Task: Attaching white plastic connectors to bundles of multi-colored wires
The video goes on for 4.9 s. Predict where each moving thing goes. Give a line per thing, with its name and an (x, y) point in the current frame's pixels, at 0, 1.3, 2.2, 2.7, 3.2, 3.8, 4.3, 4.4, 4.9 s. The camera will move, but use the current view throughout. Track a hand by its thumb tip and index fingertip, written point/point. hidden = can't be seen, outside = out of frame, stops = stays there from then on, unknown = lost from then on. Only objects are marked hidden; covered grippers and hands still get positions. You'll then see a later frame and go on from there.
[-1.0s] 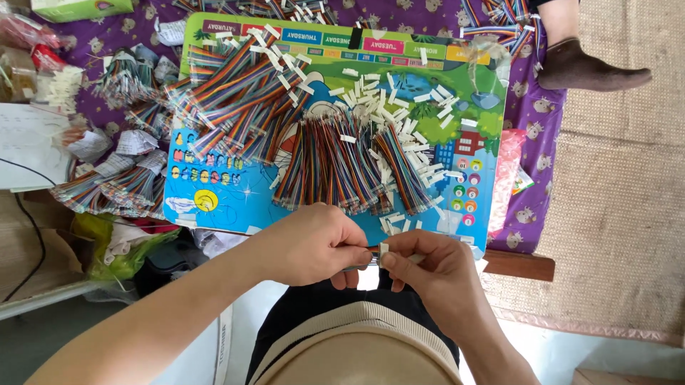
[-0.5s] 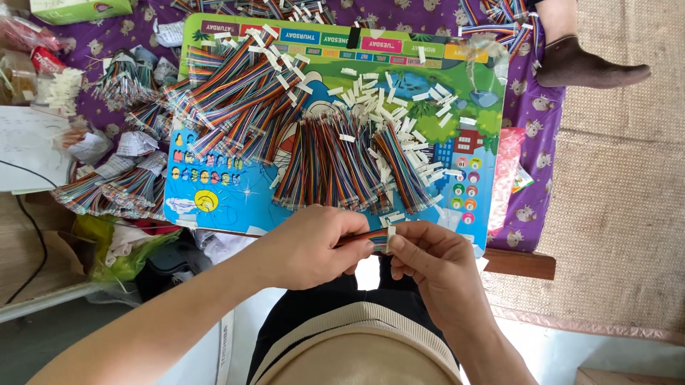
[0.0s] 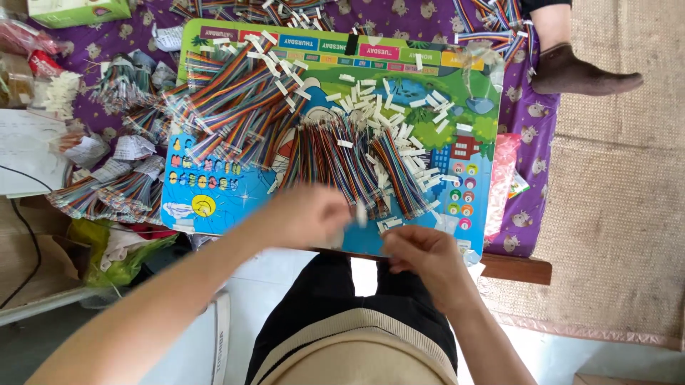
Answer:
multi-colored wire bundle: hidden (380, 204) (363, 277) (361, 277) (358, 276) (357, 279) (351, 279) (349, 278) (341, 279)
left hand: (339, 223)/(336, 236) (387, 171)/(400, 179) (407, 251)/(413, 256) (406, 247)/(411, 253) (404, 241)/(401, 254) (400, 245)/(407, 250) (400, 244)/(402, 251) (397, 245)/(400, 252) (401, 238)/(403, 249)
right hand: (385, 240)/(385, 237) (385, 250)/(388, 266) (417, 214)/(408, 228) (410, 211)/(431, 247) (412, 213)/(417, 245) (419, 212)/(438, 269) (422, 212)/(435, 277) (426, 209)/(410, 257) (405, 217)/(398, 229)

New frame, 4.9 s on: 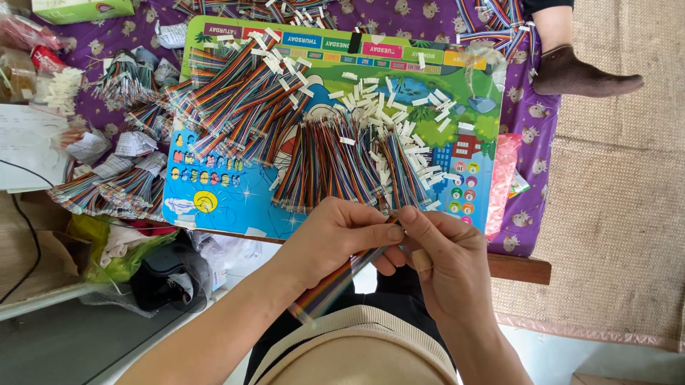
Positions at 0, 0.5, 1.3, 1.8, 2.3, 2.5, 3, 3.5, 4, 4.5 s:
multi-colored wire bundle: (342, 274) (340, 275) (320, 262) (323, 259) (320, 254) (320, 256) (324, 259) (328, 261) (332, 253) (351, 238)
white plastic connector: hidden (409, 233) (400, 254) (398, 259) (393, 260) (394, 258) (394, 247) (396, 252) (400, 242) (395, 237)
left hand: (403, 234)/(405, 245) (393, 257)/(392, 272) (382, 268)/(374, 280) (386, 269)/(374, 278) (381, 263)/(369, 274) (384, 267)/(367, 274) (384, 258)/(371, 270) (386, 254)/(373, 277) (394, 248)/(377, 270) (387, 238)/(363, 255)
right hand: (407, 213)/(400, 225) (412, 244)/(412, 190) (407, 256)/(396, 241) (406, 260)/(393, 245) (401, 265)/(391, 256) (401, 262)/(395, 252) (397, 251)/(398, 245) (399, 255)/(398, 250) (400, 246)/(400, 238) (397, 242)/(397, 235)

